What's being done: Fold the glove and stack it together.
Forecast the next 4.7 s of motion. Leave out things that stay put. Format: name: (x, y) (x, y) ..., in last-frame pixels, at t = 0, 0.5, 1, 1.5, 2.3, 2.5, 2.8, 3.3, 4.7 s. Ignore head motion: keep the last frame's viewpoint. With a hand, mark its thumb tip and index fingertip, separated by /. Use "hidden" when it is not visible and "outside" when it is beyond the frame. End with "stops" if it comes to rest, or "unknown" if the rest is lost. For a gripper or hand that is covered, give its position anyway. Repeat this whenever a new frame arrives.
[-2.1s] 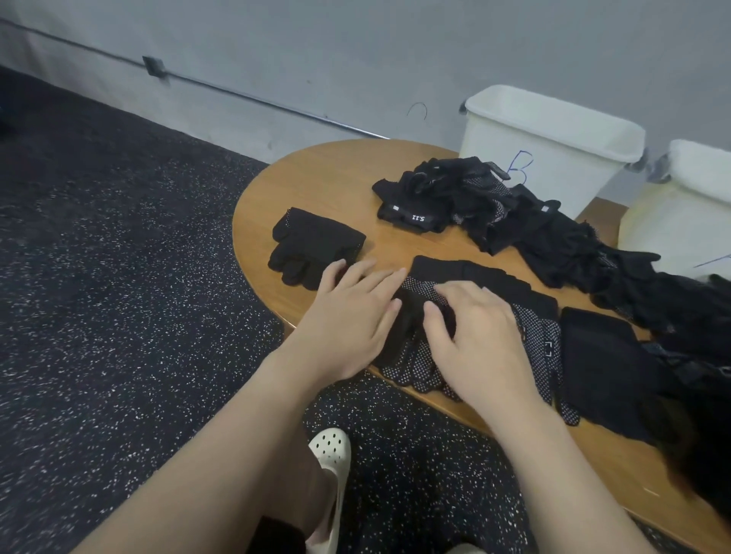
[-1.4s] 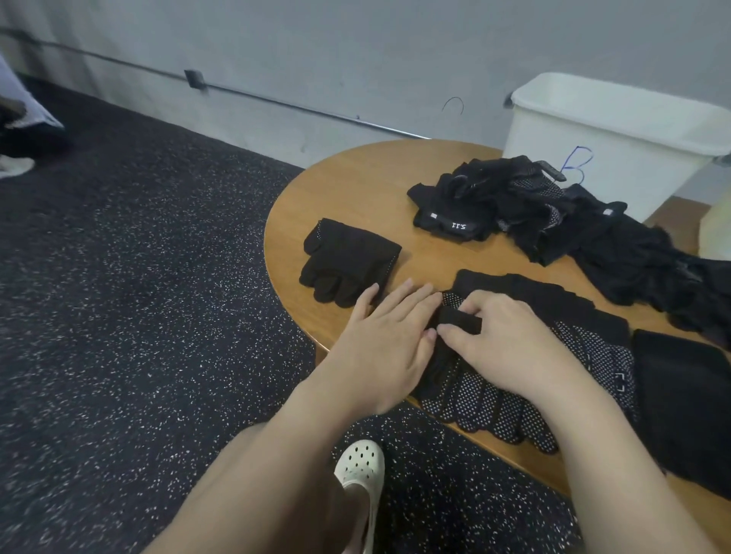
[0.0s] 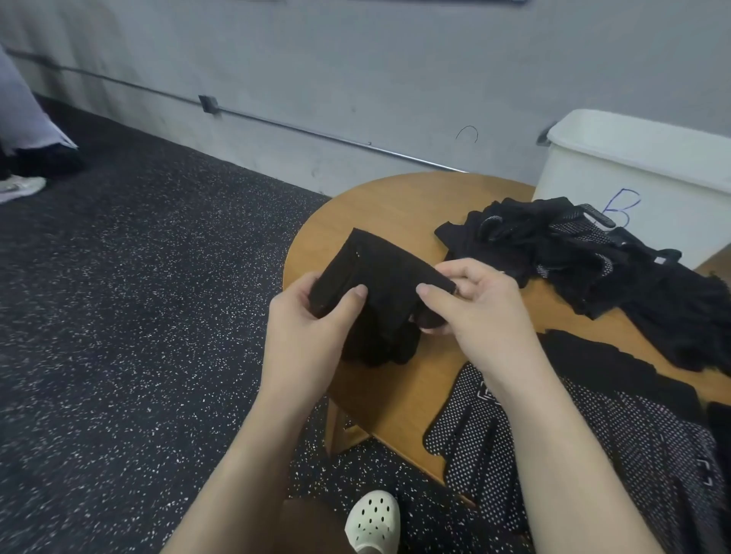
plain black knit glove: (377, 286) (380, 305) stops
black fingerless 5.11 glove: (480, 249) (480, 249) (480, 249) (480, 249) (480, 249) (484, 259) (481, 253) (509, 196) outside
left hand: (361, 288)/(360, 281) (348, 287)/(345, 305) (339, 288)/(323, 275) (361, 308)/(349, 268) (482, 411)/(505, 361) (499, 410)/(521, 360) (499, 408)/(518, 359) (498, 406)/(515, 358) outside
right hand: (422, 283)/(430, 266) (408, 286)/(412, 273) (417, 281)/(421, 269) (386, 310)/(399, 272) (513, 300)/(507, 283) (508, 290)/(507, 255) (508, 270)/(503, 263) (577, 161)/(572, 180) outside

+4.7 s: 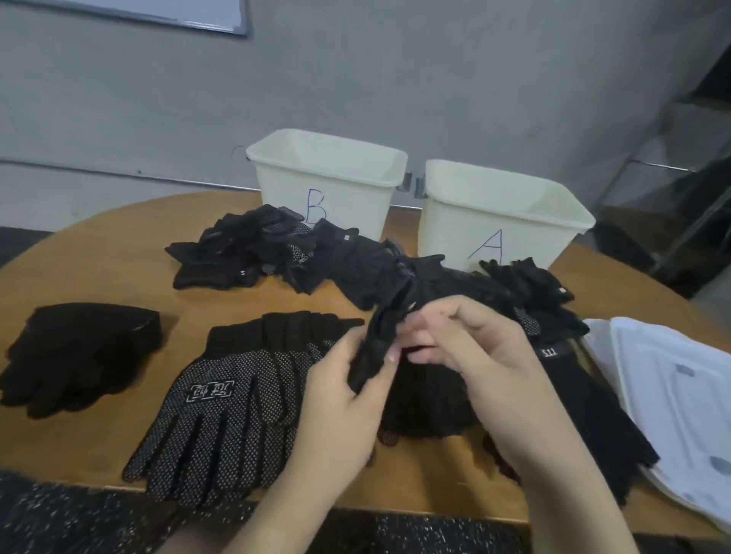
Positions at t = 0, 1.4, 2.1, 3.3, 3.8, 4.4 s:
black fingerless 5.11 glove: (383, 326) (414, 365) (406, 373) (405, 371) (406, 378) (384, 369)
left hand: (398, 350)/(403, 332) (398, 316)/(401, 319) (394, 351)/(392, 298) (385, 343)/(377, 332) (402, 359)/(386, 352) (380, 341)/(382, 302)
right hand: (428, 316)/(407, 330) (464, 357)/(461, 329) (441, 372)/(441, 344) (385, 385)/(445, 341) (390, 380)/(436, 342) (417, 334)/(416, 319)

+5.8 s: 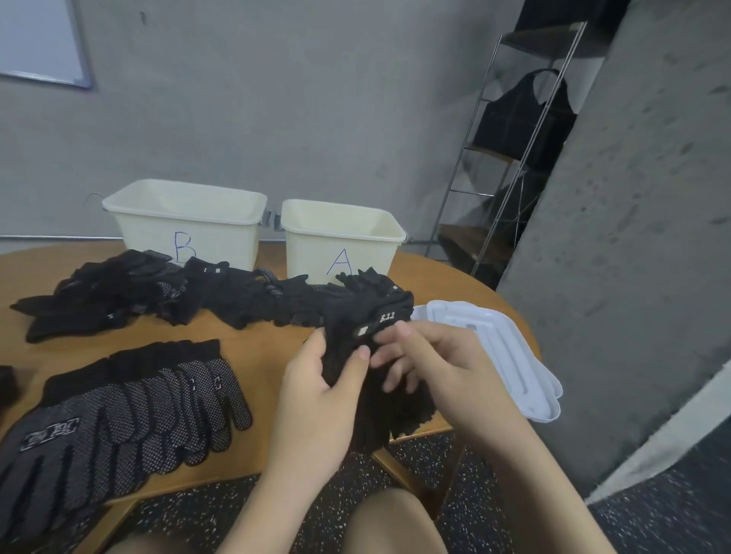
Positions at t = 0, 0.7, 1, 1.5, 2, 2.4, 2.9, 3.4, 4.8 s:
black fingerless 5.11 glove: (383, 377) (408, 345) (399, 353) (399, 355) (379, 369) (371, 373) (373, 371) (358, 366) (358, 366)
black glove with white grip dots: (154, 288) (154, 288) (154, 288) (154, 288) (154, 288) (154, 288) (154, 288) (154, 288) (172, 293)
left hand: (367, 347)/(367, 322) (374, 353)/(371, 332) (369, 361)/(372, 347) (371, 358)/(374, 355) (363, 368)/(365, 378) (357, 373)/(355, 382) (351, 374)/(354, 366) (127, 399)/(110, 371) (172, 372)/(153, 343)
right hand: (399, 321)/(378, 341) (415, 305)/(408, 314) (406, 318)/(398, 326) (404, 320)/(403, 324) (363, 350)/(357, 315) (357, 358)/(355, 321) (362, 350)/(367, 313) (191, 374)/(201, 336) (149, 259)/(152, 251)

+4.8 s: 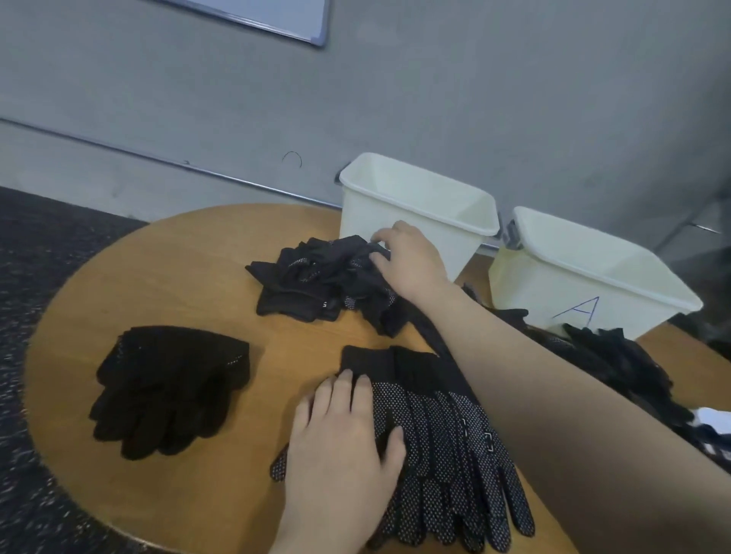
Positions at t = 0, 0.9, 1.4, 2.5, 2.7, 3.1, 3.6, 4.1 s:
black glove with white grip dots: (383, 295) (443, 294) (434, 418) (454, 485) (423, 443) (372, 411) (350, 391) (324, 434)
left hand: (403, 420)/(373, 361) (420, 438)/(384, 383) (379, 419)/(385, 402) (462, 504)/(464, 505) (391, 469)/(417, 487) (294, 421)/(326, 459) (381, 456)/(339, 373) (305, 433)/(328, 410)
right hand: (374, 252)/(374, 241) (511, 241)/(505, 260) (514, 410)/(497, 402) (480, 429)/(471, 441) (457, 395)/(444, 402) (413, 350)/(398, 360) (389, 363)/(337, 382) (369, 406)/(361, 363)

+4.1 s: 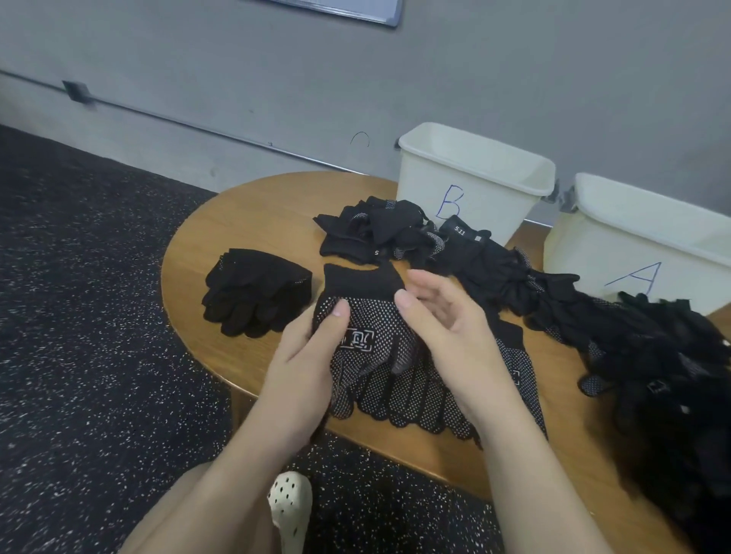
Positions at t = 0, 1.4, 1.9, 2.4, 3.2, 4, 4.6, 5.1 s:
black glove with white grip dots: (363, 331) (393, 320) (380, 324) (372, 332) (379, 342) (355, 356) stops
black glove with white grip dots: hidden (443, 259) (443, 259) (443, 259) (443, 259) (436, 259) (458, 240) (421, 303)
left hand: (346, 304)/(364, 292) (346, 332)/(343, 322) (339, 332)/(338, 320) (332, 336)/(328, 332) (386, 360)/(368, 308) (366, 352)/(348, 300) (366, 350)/(351, 308) (399, 349)/(365, 273)
right hand: (397, 297)/(396, 276) (408, 284)/(436, 309) (403, 291)/(410, 306) (407, 298)/(414, 284) (409, 335)/(407, 299) (437, 260)/(451, 245) (491, 175)/(485, 189) (462, 233)/(449, 252)

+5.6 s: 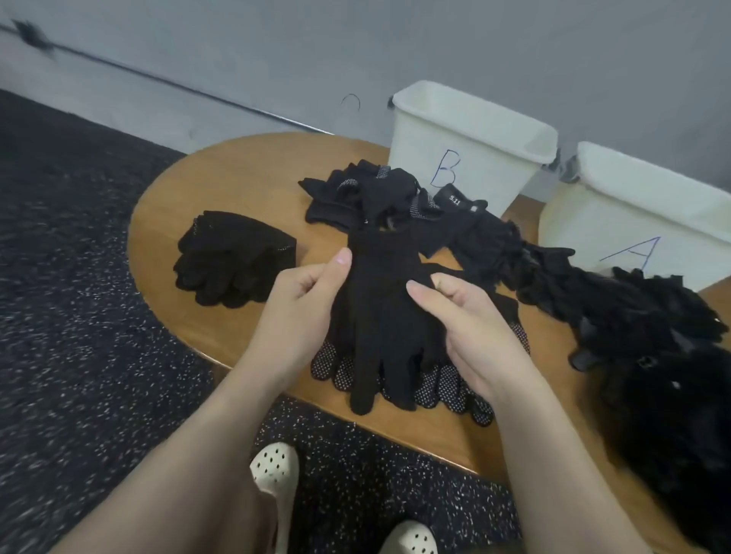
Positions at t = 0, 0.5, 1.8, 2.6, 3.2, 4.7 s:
black glove with white grip dots: (383, 314) (385, 308) (429, 300) (350, 324) (348, 297) (360, 311)
left hand: (347, 249)/(335, 308) (352, 266)/(372, 280) (359, 271)/(362, 240) (315, 324)/(315, 338) (306, 291)/(303, 294) (374, 345)/(362, 286)
right hand: (410, 285)/(398, 296) (410, 274)/(401, 280) (452, 244)/(428, 244) (379, 247)/(383, 278) (376, 232)/(403, 262) (373, 285)/(366, 256)

